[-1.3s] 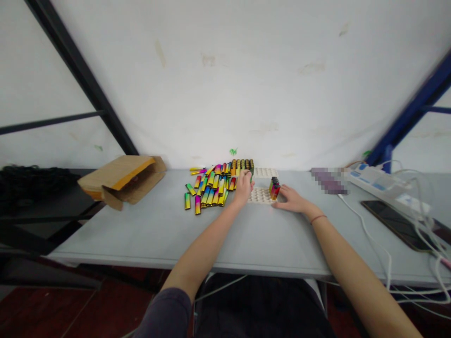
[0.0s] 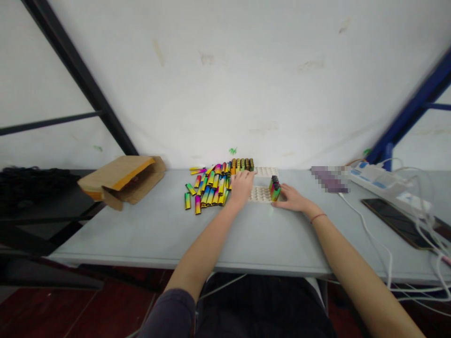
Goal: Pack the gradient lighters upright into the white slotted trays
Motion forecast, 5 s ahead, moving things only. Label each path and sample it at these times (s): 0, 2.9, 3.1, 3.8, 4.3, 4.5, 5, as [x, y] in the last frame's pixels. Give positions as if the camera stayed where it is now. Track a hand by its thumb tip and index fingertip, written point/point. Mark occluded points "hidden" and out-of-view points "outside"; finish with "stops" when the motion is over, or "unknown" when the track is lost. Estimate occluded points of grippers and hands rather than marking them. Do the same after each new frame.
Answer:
orange-yellow gradient lighter: hidden [239, 177] [244, 178] [263, 183] stops
left hand: [252, 180]/[256, 178] [237, 169]/[240, 179] [241, 169]/[244, 175] [262, 181]/[264, 179] [264, 185]/[265, 180] [265, 185]/[264, 178] [248, 178]/[246, 173]

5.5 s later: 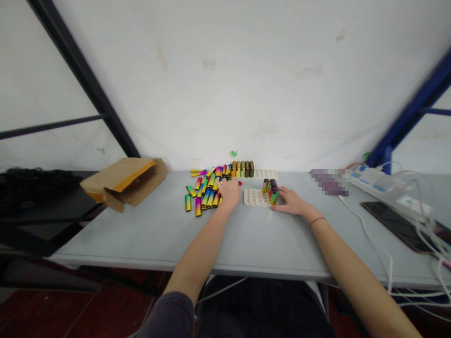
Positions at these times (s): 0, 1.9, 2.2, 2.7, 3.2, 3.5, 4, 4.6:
red-yellow gradient lighter: [238, 184] [244, 178] [241, 179] [239, 178] [255, 180] [264, 186] stops
left hand: [237, 185]/[236, 185] [236, 165]/[244, 177] [235, 167]/[241, 180] [232, 168]/[239, 180] [261, 178]/[261, 177] [265, 185]/[266, 182] [268, 190]/[268, 185] [263, 187]/[267, 184]

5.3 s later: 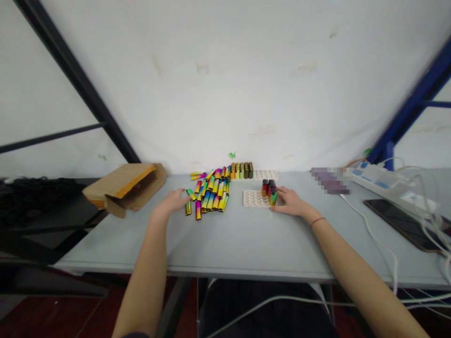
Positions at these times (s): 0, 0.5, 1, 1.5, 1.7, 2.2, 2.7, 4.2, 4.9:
magenta-yellow gradient lighter: [198, 209] [195, 208] [194, 200] [207, 181] [215, 175] [240, 181] [247, 181] [246, 189] [249, 189]
green-yellow gradient lighter: [188, 207] [189, 205] hidden hidden hidden hidden hidden [233, 191] [233, 191]
left hand: [193, 196]/[188, 190] [199, 209]/[195, 198] [192, 203]/[189, 201] [207, 186]/[211, 186] [213, 183]/[215, 185] [238, 186]/[238, 188] [250, 177]/[249, 183] [244, 180]/[246, 189] [249, 177]/[249, 184]

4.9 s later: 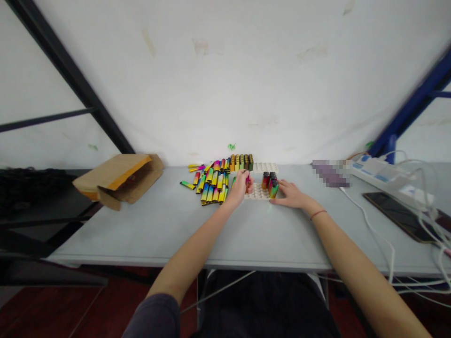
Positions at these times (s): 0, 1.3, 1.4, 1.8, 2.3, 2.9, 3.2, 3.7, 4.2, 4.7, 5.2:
magenta-yellow gradient lighter: [248, 182] [265, 185] [265, 185] [265, 185] [265, 185] [265, 185] [265, 185] [265, 185] [265, 185] [265, 185] hidden
green-yellow gradient lighter: [233, 183] hidden hidden [239, 180] [243, 172] [248, 181] [245, 183] [244, 182] [243, 182] [257, 180] [267, 187]
left hand: [248, 169]/[248, 177] [254, 180]/[259, 175] [244, 177]/[246, 174] [237, 183]/[237, 182] [240, 172]/[244, 176] [246, 169]/[250, 181] [243, 172]/[246, 186] [240, 172]/[245, 186] [239, 175]/[245, 184] [262, 181]/[263, 179] [265, 189]/[268, 180]

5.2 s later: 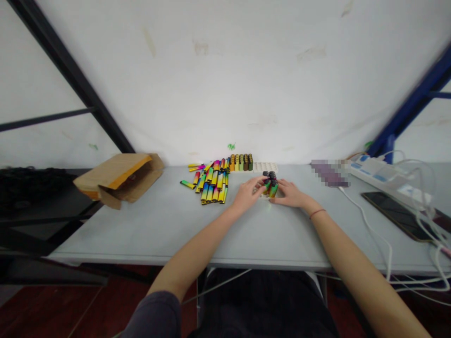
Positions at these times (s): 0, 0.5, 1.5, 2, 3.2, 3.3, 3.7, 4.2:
green-yellow gradient lighter: [187, 184] [187, 184] [184, 182] hidden [248, 188] [248, 187] [248, 187] [242, 183]
left hand: [265, 188]/[268, 180] [263, 187]/[268, 181] [191, 180]/[182, 184] unknown

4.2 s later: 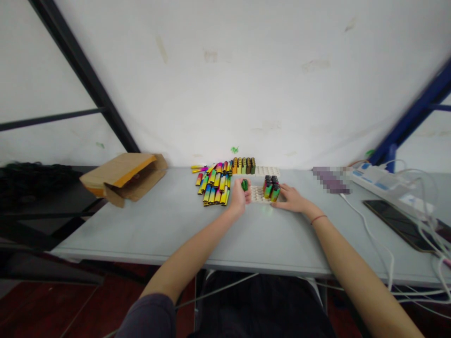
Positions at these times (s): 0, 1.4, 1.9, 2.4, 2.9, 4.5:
green-yellow gradient lighter: [245, 186] [266, 192] stops
left hand: [242, 180]/[247, 185] [268, 193]/[266, 187] [268, 193]/[267, 187] [267, 194]/[271, 187] [226, 181]/[222, 180] [234, 164]/[235, 170]

